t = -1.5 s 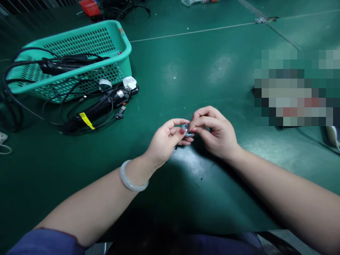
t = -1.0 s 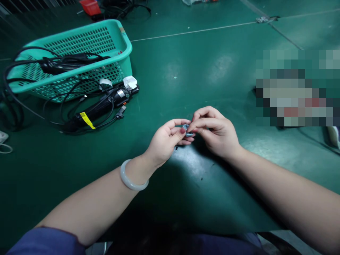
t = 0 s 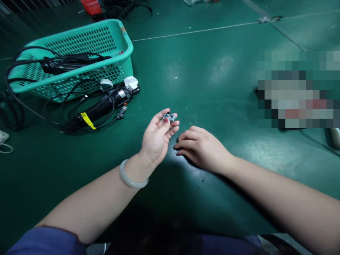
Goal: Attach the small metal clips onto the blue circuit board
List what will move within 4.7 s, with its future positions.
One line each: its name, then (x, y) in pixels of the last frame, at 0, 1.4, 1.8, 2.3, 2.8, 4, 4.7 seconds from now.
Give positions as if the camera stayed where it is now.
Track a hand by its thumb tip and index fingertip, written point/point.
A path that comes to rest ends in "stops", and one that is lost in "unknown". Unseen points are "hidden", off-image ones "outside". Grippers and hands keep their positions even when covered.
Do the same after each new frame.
small blue circuit board: (169, 117) (181, 124) (177, 122) (177, 123) (182, 125) (171, 121) (113, 148)
rectangular slotted metal clip: hidden (182, 137) (185, 135) (187, 132) (194, 125) hidden (184, 143)
left hand: (169, 118)/(169, 111) (186, 125)/(177, 121) (180, 123)/(174, 119) (180, 124)/(174, 119) (187, 129)/(178, 122) (170, 121)/(169, 116) (121, 148)/(116, 142)
right hand: (178, 149)/(175, 148) (192, 128)/(190, 125) (185, 134)/(184, 137) (191, 130)/(188, 131) (198, 122)/(197, 126) (197, 119)/(193, 123) (194, 120)/(189, 124)

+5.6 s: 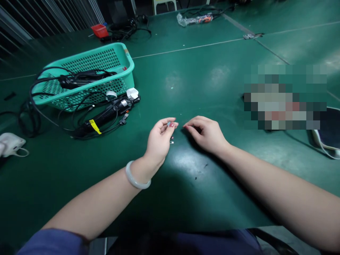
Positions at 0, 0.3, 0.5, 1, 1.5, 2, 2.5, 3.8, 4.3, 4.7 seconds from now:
small blue circuit board: (171, 125) (158, 123) (163, 125) (168, 127) (177, 132) (180, 134) (179, 133) (171, 129) stops
tiny silver metal clip: (172, 142) (167, 147) (167, 147) (167, 147) hidden hidden hidden hidden hidden hidden
left hand: (172, 124)/(173, 121) (162, 121)/(163, 118) (167, 124)/(167, 120) (171, 127)/(171, 119) (183, 141)/(182, 123) (182, 141)/(186, 125) (182, 139)/(183, 126) (178, 131)/(173, 124) (183, 137)/(174, 128) (182, 136)/(174, 128)
right hand: (187, 126)/(183, 130) (182, 136)/(178, 133) (173, 148)/(169, 139) (181, 134)/(174, 135) (181, 133)/(181, 133) (181, 132)/(183, 135) (181, 131)/(183, 134) (181, 126)/(179, 129) (179, 132)/(176, 133) (181, 132)/(177, 132)

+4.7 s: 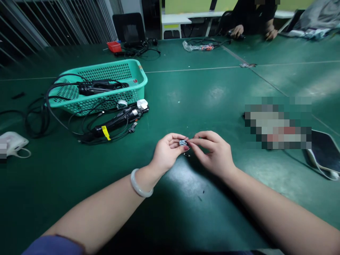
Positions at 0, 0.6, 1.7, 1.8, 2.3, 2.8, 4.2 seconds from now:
left hand: (193, 148)/(184, 139) (187, 142)/(182, 136) (189, 144)/(183, 137) (190, 145)/(183, 138) (191, 146)/(183, 138) (194, 148)/(183, 140) (189, 145)/(184, 138)
right hand: (192, 144)/(188, 143) (193, 144)/(190, 143) (194, 141)/(192, 144) (194, 140)/(192, 143) (193, 141)/(193, 137) (194, 147)/(184, 141) (195, 143)/(189, 144)

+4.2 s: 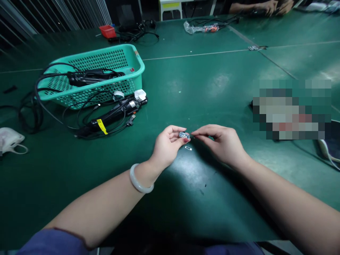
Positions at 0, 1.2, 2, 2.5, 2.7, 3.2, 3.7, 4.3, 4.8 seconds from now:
small blue circuit board: (184, 135) (189, 143) (183, 134) (176, 131) stops
rectangular slotted metal clip: (188, 148) (188, 148) (188, 148) (187, 148) hidden hidden hidden hidden (189, 140)
left hand: (189, 138)/(184, 131) (193, 148)/(192, 141) (186, 135)/(182, 131) (178, 130)/(177, 127) (179, 130)/(178, 128) stops
right hand: (196, 136)/(190, 136) (199, 143)/(198, 144) (200, 138)/(191, 134) (193, 144)/(186, 149) (190, 144)/(188, 144) (194, 143)/(184, 146) (187, 143)/(188, 142) (189, 139)/(190, 139) (193, 139)/(192, 140)

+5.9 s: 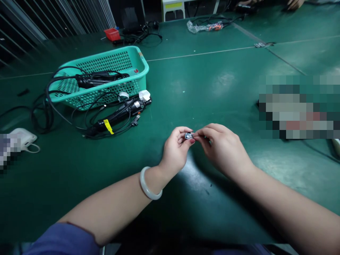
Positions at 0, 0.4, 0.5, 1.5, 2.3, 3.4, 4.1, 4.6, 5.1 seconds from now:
small blue circuit board: (188, 135) (188, 134) (187, 133) (113, 153) (118, 154) (170, 129) (185, 138) (183, 137) (185, 138)
rectangular slotted metal clip: (191, 136) (189, 135) (187, 134) hidden (126, 156) hidden hidden (196, 148) (196, 148)
left hand: (196, 138)/(191, 132) (194, 135)/(189, 130) (192, 134)/(188, 129) (119, 154)/(118, 145) (121, 155)/(120, 149) (171, 128)/(174, 125) (188, 139)/(190, 132) (187, 137)/(188, 131) (191, 139)/(190, 132)
right hand: (198, 135)/(194, 138) (201, 132)/(195, 134) (201, 131)/(194, 132) (198, 128)/(193, 130) (199, 130)/(194, 132) (183, 147)/(175, 143) (190, 141)/(189, 145) (195, 138)/(192, 139) (189, 142)/(189, 143)

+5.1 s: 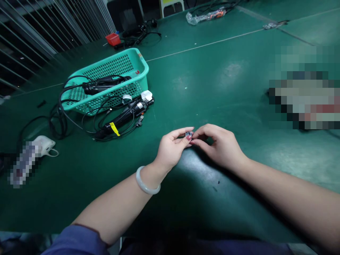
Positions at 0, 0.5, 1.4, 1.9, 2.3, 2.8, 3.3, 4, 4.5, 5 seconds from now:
small blue circuit board: (189, 135) (189, 136) (189, 135) (191, 137) (192, 136) (191, 135) (192, 135) (179, 130) (180, 129) (186, 132)
left hand: (194, 136)/(194, 128) (192, 135)/(193, 128) (195, 141)/(194, 127) (195, 140)/(196, 130) (198, 142)/(196, 126) (196, 141)/(196, 126) (198, 139)/(196, 127) (184, 128)/(179, 126) (185, 127)/(182, 122) (194, 136)/(185, 128)
right hand: (193, 139)/(193, 140) (195, 137)/(192, 139) (194, 136)/(194, 136) (194, 137)/(195, 136) (195, 136)/(196, 135) (195, 136)/(197, 135) (195, 136)/(197, 136) (202, 140)/(201, 141) (199, 140)/(197, 143) (202, 134)/(198, 139)

